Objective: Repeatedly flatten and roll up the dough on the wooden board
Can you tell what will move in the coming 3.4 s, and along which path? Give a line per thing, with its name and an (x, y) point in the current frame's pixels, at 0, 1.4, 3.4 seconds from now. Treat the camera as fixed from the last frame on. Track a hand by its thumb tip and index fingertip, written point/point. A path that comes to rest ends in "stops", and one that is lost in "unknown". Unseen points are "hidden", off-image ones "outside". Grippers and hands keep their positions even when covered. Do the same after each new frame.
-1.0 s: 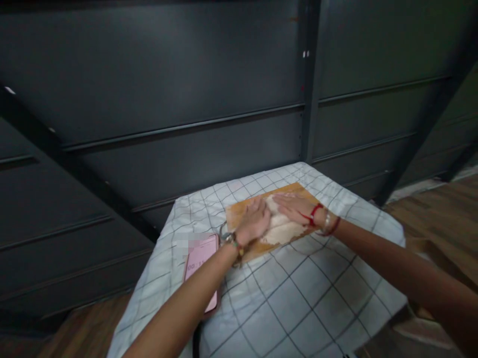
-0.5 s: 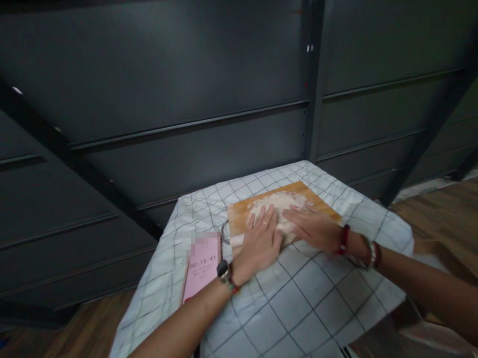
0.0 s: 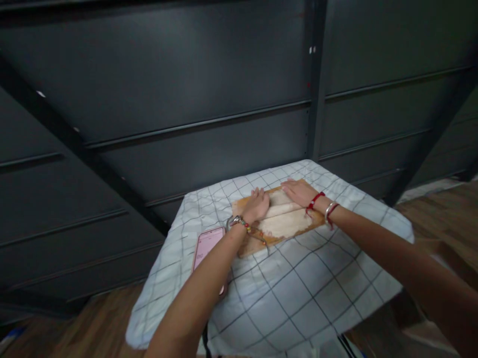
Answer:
pale wooden rolling pin: (277, 210) (266, 201) (277, 211)
left hand: (264, 200)/(266, 198) (251, 185)/(246, 180) (263, 209)/(260, 204)

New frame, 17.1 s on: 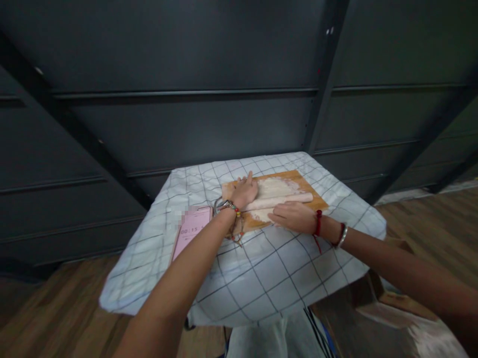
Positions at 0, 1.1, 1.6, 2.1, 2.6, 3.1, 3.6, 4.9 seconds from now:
right hand: (274, 222)/(274, 220) (282, 219)/(287, 226) (286, 218)/(286, 222) (291, 223)/(287, 213) (291, 217)/(293, 219) (303, 209)/(297, 209) (297, 217)/(290, 213) (275, 176)/(276, 166)

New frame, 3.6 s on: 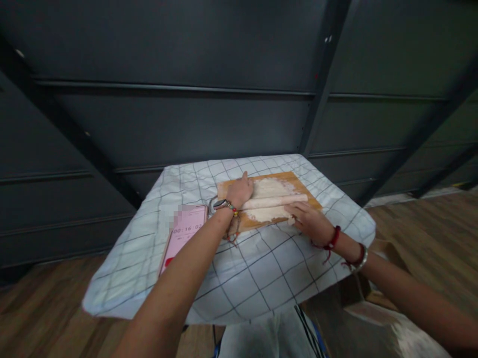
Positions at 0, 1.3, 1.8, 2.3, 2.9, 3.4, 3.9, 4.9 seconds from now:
pale wooden rolling pin: (269, 202) (268, 203) (266, 204) (268, 203) (271, 213) (268, 207) (269, 218) (275, 204)
left hand: (250, 180)/(245, 173) (250, 180)/(246, 175) (250, 182)/(247, 176) (250, 182)/(248, 175) (257, 196)/(256, 185) (256, 195)/(256, 182) (263, 200)/(262, 186) (258, 186)/(255, 180)
right hand: (293, 218)/(285, 214) (273, 176)/(273, 167) (277, 190)/(271, 193) (280, 187)/(272, 181) (287, 206)/(280, 197) (284, 200)/(278, 190) (285, 207)/(276, 200) (283, 221)/(287, 227)

